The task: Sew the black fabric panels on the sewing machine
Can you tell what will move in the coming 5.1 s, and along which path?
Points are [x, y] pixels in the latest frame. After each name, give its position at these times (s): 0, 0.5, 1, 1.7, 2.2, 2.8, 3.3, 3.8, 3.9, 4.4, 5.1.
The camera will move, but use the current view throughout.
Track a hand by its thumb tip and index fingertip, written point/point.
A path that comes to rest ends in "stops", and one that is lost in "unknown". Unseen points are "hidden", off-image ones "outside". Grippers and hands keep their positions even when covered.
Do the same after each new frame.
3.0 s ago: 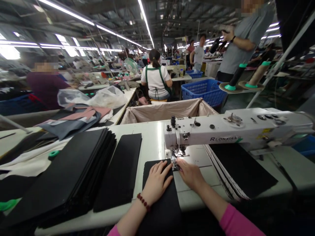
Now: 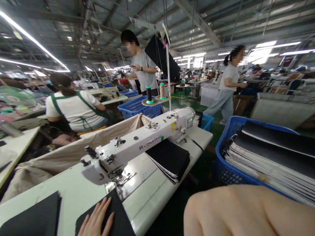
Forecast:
black fabric panel: outside outside outside outside outside outside outside outside outside outside [106, 217]
thread snips: hidden [139, 207] [128, 201] stops

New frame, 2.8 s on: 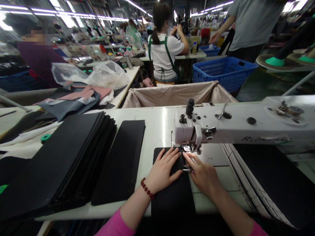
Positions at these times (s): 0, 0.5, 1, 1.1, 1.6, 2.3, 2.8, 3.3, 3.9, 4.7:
black fabric panel: [172, 195] [172, 194] [173, 193] [172, 193] [170, 186] [170, 166] [169, 152] [167, 141] [165, 131] [165, 127]

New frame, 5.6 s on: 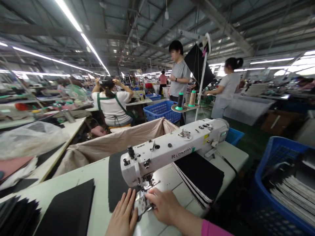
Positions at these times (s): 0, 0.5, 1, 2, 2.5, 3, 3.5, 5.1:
black fabric panel: [117, 180] [114, 219] outside outside outside outside outside hidden
thread snips: hidden hidden outside outside outside outside [200, 199] hidden
right hand: [154, 210]/[146, 197] [155, 211]/[147, 201] outside/[149, 235] outside outside outside [193, 208]/[189, 210] unknown

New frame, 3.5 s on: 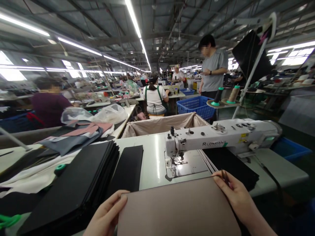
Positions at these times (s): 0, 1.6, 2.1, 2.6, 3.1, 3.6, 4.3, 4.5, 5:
black fabric panel: [177, 210] hidden [79, 178] stops
black fabric panel: [232, 165] [232, 165] [232, 165] [232, 165] [232, 165] [229, 164] [172, 214] [165, 210] [165, 200]
thread snips: [225, 176] hidden hidden [243, 195] [249, 197] [246, 193] [187, 199] [183, 191] [177, 177]

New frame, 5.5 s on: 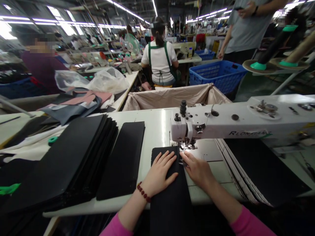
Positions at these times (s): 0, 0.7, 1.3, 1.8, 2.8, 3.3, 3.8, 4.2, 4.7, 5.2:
black fabric panel: [170, 193] [171, 187] [170, 186] [168, 181] [166, 155] [164, 143] [163, 136] [162, 130] [162, 128] [162, 127]
left hand: [176, 174]/[179, 157] [178, 172]/[180, 156] [178, 170]/[180, 154] [176, 168]/[179, 156] [175, 166]/[179, 156] [174, 166]/[178, 155] [174, 165]/[178, 155] [176, 163]/[176, 149] [175, 159]/[175, 146] [175, 158]/[175, 145]

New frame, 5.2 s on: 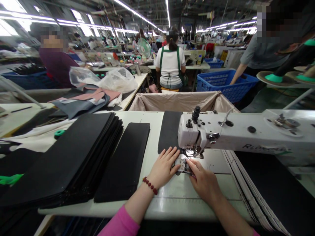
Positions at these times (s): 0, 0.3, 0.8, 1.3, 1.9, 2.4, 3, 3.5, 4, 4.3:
black fabric panel: [170, 131] [170, 131] [169, 131] [169, 131] [166, 185] [165, 201] [158, 200] [162, 201] [164, 197] [160, 205]
thread snips: [190, 174] [190, 174] [190, 173] [190, 171] [190, 179] [212, 233] [235, 235] [216, 224] [226, 220] [215, 225]
left hand: [180, 166]/[181, 152] [180, 165]/[181, 151] [180, 164]/[183, 152] [179, 164]/[180, 149] outside/[182, 234] [144, 205]/[153, 208] [205, 217]/[207, 211] [206, 220]/[207, 223] outside/[176, 224] outside/[124, 227]
right hand: [194, 174]/[188, 160] [194, 174]/[188, 160] [194, 174]/[187, 160] [194, 173]/[187, 161] [195, 183]/[184, 170] [212, 232]/[200, 211] outside [219, 232]/[220, 234] [219, 225]/[219, 215] [215, 224]/[206, 214]

